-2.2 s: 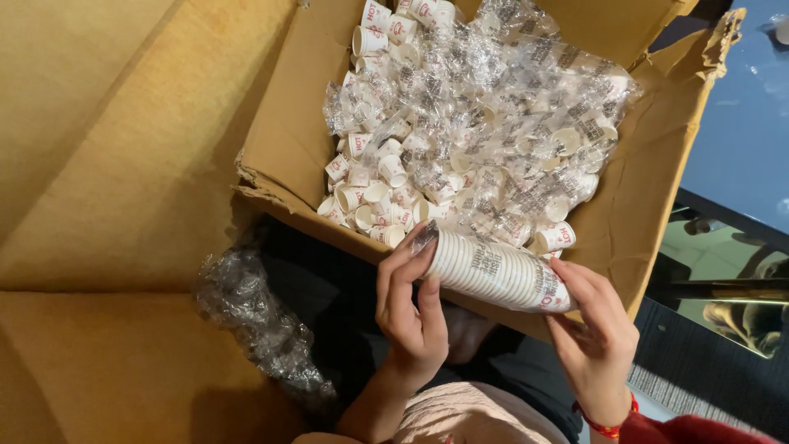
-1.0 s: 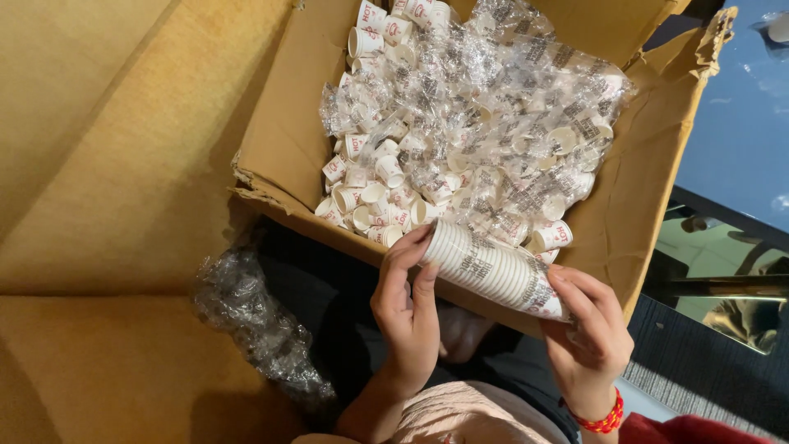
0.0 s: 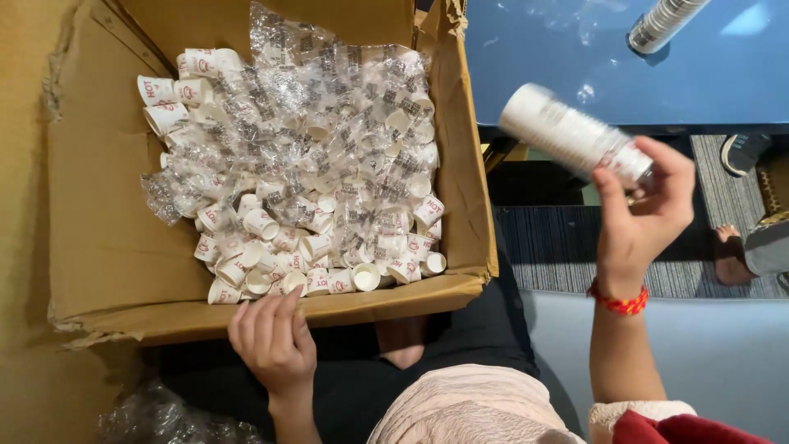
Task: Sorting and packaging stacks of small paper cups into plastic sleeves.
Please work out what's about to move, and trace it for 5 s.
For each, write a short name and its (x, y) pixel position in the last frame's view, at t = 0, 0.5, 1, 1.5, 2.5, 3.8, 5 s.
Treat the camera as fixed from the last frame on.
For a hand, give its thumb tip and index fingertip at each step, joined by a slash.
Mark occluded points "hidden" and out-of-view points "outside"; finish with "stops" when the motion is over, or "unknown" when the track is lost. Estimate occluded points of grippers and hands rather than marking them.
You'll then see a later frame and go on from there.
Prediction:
plastic-sleeved stack of paper cups: (574, 138) (657, 61) (636, 51) hidden hidden hidden hidden
left hand: (299, 305)/(295, 287) (293, 320)/(299, 295) (297, 321)/(301, 299) (300, 319)/(304, 302) (312, 319)/(308, 300) (299, 257)/(216, 206) (284, 243)/(248, 231)
right hand: (597, 168)/(641, 149) (667, 56)/(730, 23) (660, 38)/(692, 3) (588, 26)/(602, 32) (255, 289)/(208, 289) (232, 183)/(231, 196) (345, 257)/(328, 243)

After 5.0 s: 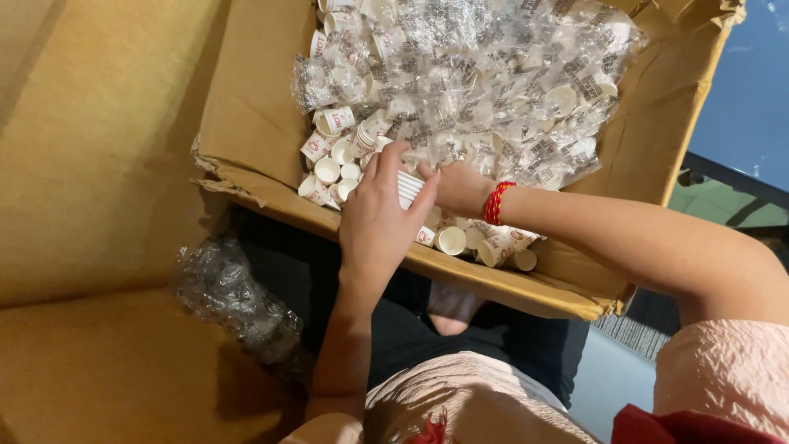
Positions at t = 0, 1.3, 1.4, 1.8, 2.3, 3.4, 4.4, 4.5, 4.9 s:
bare stack of nested white paper cups: (404, 189) (413, 179) (414, 178) (406, 180) (419, 196) (423, 191) stops
left hand: (433, 176)/(405, 146) (440, 182)/(401, 124) (439, 184)/(400, 122) (430, 182)/(391, 123) (444, 187)/(409, 174) (450, 185)/(419, 162) stops
right hand: (445, 210)/(437, 188) (428, 100)/(411, 104) (434, 80)/(408, 92) (407, 136)/(396, 159) (544, 216)/(543, 199) (534, 235)/(533, 230) (541, 246)/(547, 231) (544, 245)/(548, 231) (511, 218)/(495, 218)

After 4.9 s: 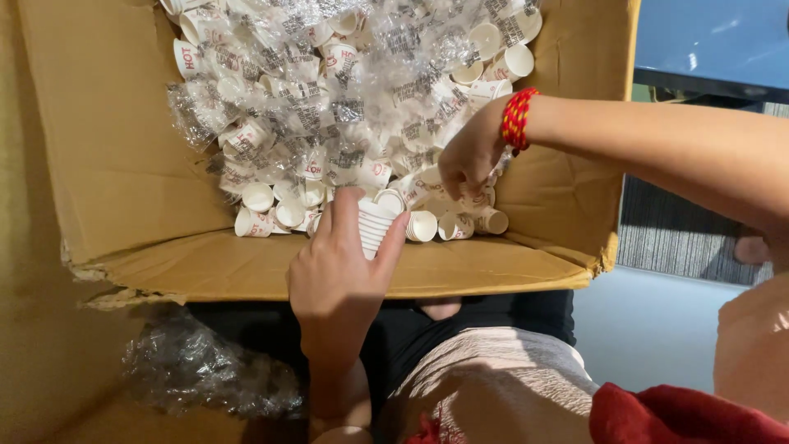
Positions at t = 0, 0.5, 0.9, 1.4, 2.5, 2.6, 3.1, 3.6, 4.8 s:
bare stack of nested white paper cups: (374, 228) (374, 234) (378, 220) (382, 219) (389, 207) (388, 203) (395, 202) (431, 192) (419, 184)
left hand: (403, 216)/(359, 199) (400, 226)/(330, 164) (402, 221)/(358, 170) (410, 217)/(360, 165) (403, 227)/(368, 165) (402, 226)/(367, 164) (412, 220)/(375, 156) (436, 212)/(404, 135) (427, 205)/(416, 135)
right hand: (475, 198)/(456, 200) (377, 210)/(384, 201) (431, 234)/(410, 230) (408, 212)/(401, 206) (471, 213)/(478, 207) (486, 221)/(462, 228) (484, 224)/(458, 218) (476, 169)/(455, 107) (527, 45)/(526, 41)

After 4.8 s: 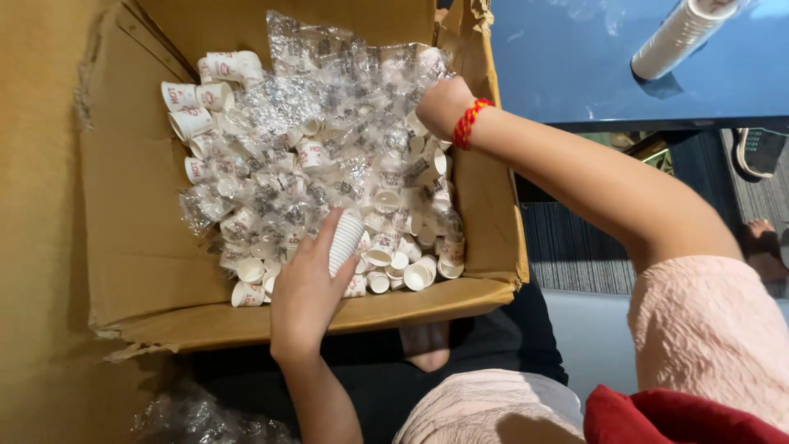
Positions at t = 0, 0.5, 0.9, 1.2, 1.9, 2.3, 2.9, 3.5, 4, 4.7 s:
bare stack of nested white paper cups: (344, 242) (336, 243) (332, 242) (335, 238) (259, 236) (267, 227) (283, 231) (304, 238) (315, 240) (272, 238)
clear printed plastic sleeve: hidden hidden hidden hidden (312, 66) (234, 77) (247, 147) (281, 77) hidden hidden
left hand: (353, 257)/(335, 207) (348, 257)/(327, 209) (343, 255)/(322, 206) (346, 250)/(324, 201) (287, 236)/(221, 199) (287, 231)/(231, 197) (300, 235)/(250, 198) (318, 248)/(284, 207) (330, 256)/(300, 212) (295, 239)/(231, 202)
right hand: (435, 124)/(436, 122) (305, 104)/(271, 93) (392, 82)/(393, 73) (365, 148)/(359, 129) (256, 156)/(269, 147) (250, 173)/(244, 154) (292, 178)/(277, 92) (288, 158)/(306, 130) (355, 197)/(347, 184) (261, 160)/(241, 129)

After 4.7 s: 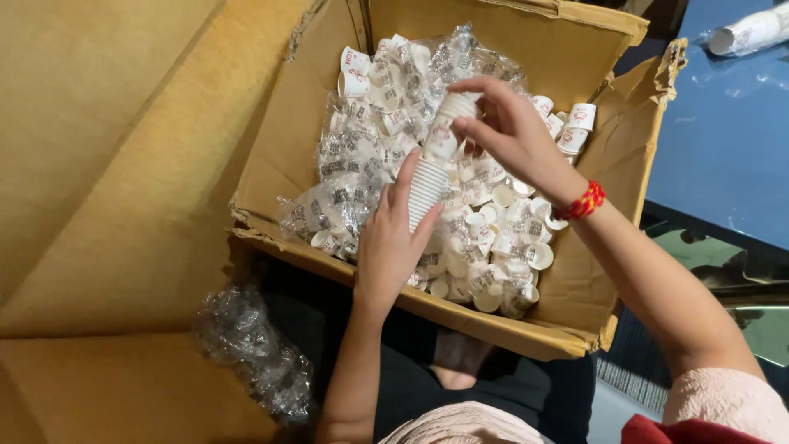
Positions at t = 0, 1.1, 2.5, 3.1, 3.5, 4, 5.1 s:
left hand: (441, 205)/(412, 150) (438, 199)/(402, 141) (434, 220)/(395, 158) (434, 222)/(395, 160) (432, 222)/(395, 163) (431, 223)/(396, 165) (434, 226)/(399, 169)
right hand: (455, 127)/(449, 96) (449, 161)/(440, 163) (441, 173)/(431, 173) (438, 179)/(427, 176) (435, 185)/(426, 181) (433, 190)/(428, 185) (429, 200)/(432, 193)

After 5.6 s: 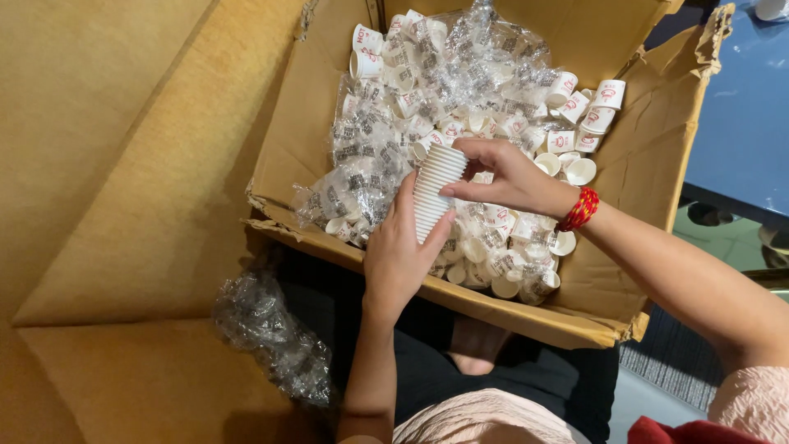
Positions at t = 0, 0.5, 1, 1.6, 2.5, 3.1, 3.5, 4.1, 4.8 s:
left hand: (452, 214)/(413, 170) (449, 216)/(410, 172) (448, 215)/(409, 171) (447, 222)/(410, 170) (448, 226)/(409, 170) (447, 228)/(409, 170) (448, 230)/(409, 171) (448, 235)/(409, 170) (448, 241)/(408, 170)
right hand: (448, 194)/(449, 181) (446, 198)/(440, 174) (446, 200)/(440, 174) (440, 206)/(444, 176) (439, 214)/(438, 170) (439, 221)/(436, 167) (440, 222)/(435, 167) (435, 229)/(438, 168) (434, 236)/(436, 157)

